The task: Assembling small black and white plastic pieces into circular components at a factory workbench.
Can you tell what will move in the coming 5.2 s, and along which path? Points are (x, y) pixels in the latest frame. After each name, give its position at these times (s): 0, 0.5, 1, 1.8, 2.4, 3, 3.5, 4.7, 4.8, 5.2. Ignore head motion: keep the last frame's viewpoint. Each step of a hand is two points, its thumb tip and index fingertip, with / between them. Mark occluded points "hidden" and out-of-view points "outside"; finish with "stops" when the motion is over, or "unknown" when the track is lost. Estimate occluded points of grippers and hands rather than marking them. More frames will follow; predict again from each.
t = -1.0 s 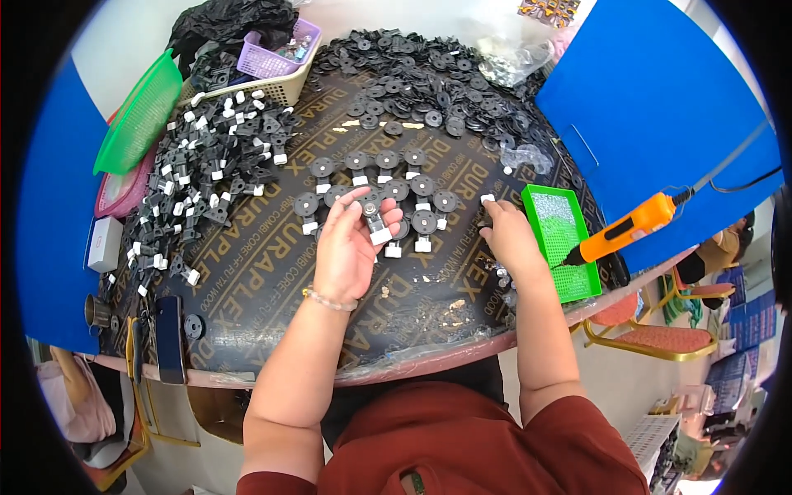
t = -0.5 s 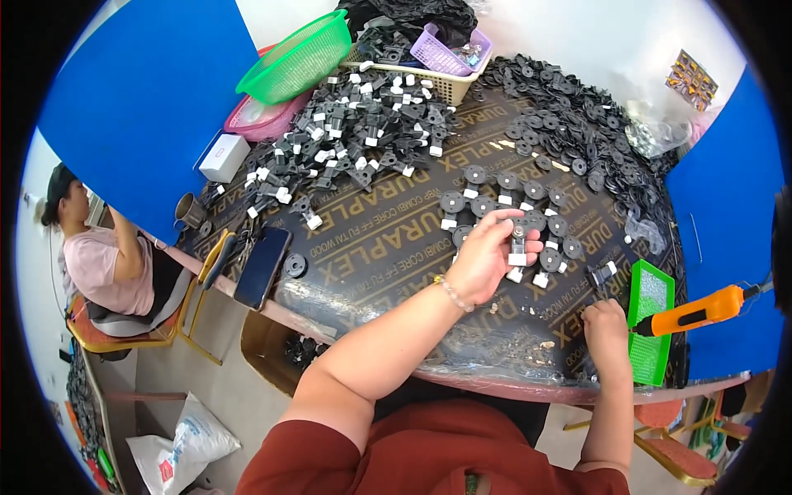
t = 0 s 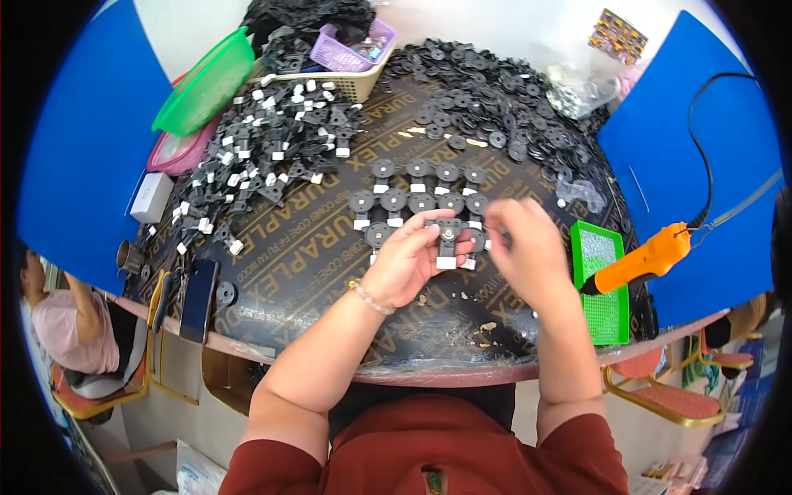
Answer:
black bracket with white tip and metal bushing: (447, 243) (441, 239) (435, 237) (433, 229) (412, 212) (418, 219) (440, 235) (453, 250) (467, 238) (509, 190)
black plastic disc: hidden hidden hidden (457, 140) (446, 173) (452, 234) (470, 231) (458, 237) (472, 224) (513, 179)
left hand: (436, 225)/(454, 212) (429, 220)/(444, 211) (425, 219)/(440, 210) (417, 211)/(434, 204) (393, 200)/(406, 186) (399, 205)/(419, 196) (426, 216)/(441, 207) (438, 229)/(454, 215) (437, 226)/(455, 213) (460, 245)/(471, 232)
right hand: (500, 235)/(497, 220) (534, 251)/(528, 244) (527, 259)/(533, 234) (455, 145)/(465, 136) (441, 171)/(454, 174) (459, 249)/(459, 231) (462, 250)/(473, 211) (453, 257)/(464, 218) (466, 239)/(480, 196) (505, 186)/(517, 168)

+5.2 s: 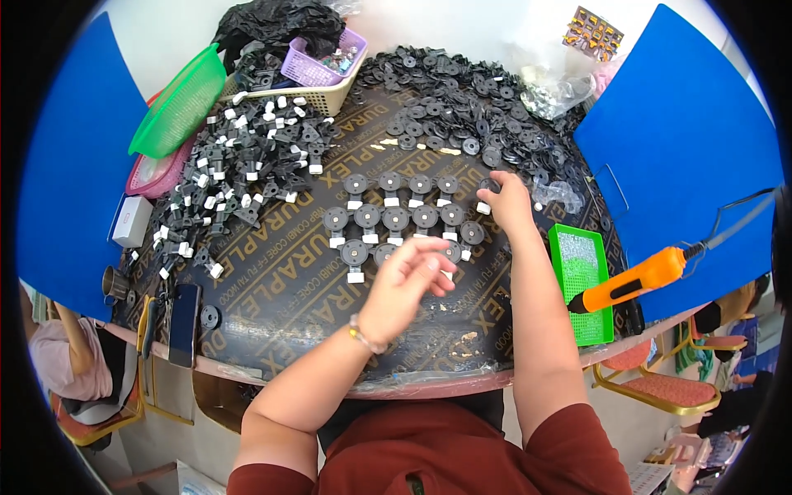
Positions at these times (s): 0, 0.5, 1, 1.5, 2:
black bracket with white tip and metal bushing: (486, 198) (471, 202) stops
black plastic disc: (490, 187) (474, 192) stops
black bracket with white tip: hidden (279, 197) (289, 191) (418, 235) (406, 243)
left hand: (435, 260)/(446, 246) (270, 202)/(278, 182) (279, 202)/(282, 189) (398, 223)/(413, 210) (395, 229)/(407, 214)
right hand: (481, 194)/(494, 175) (495, 216)/(499, 190) (529, 285)/(530, 283) stops

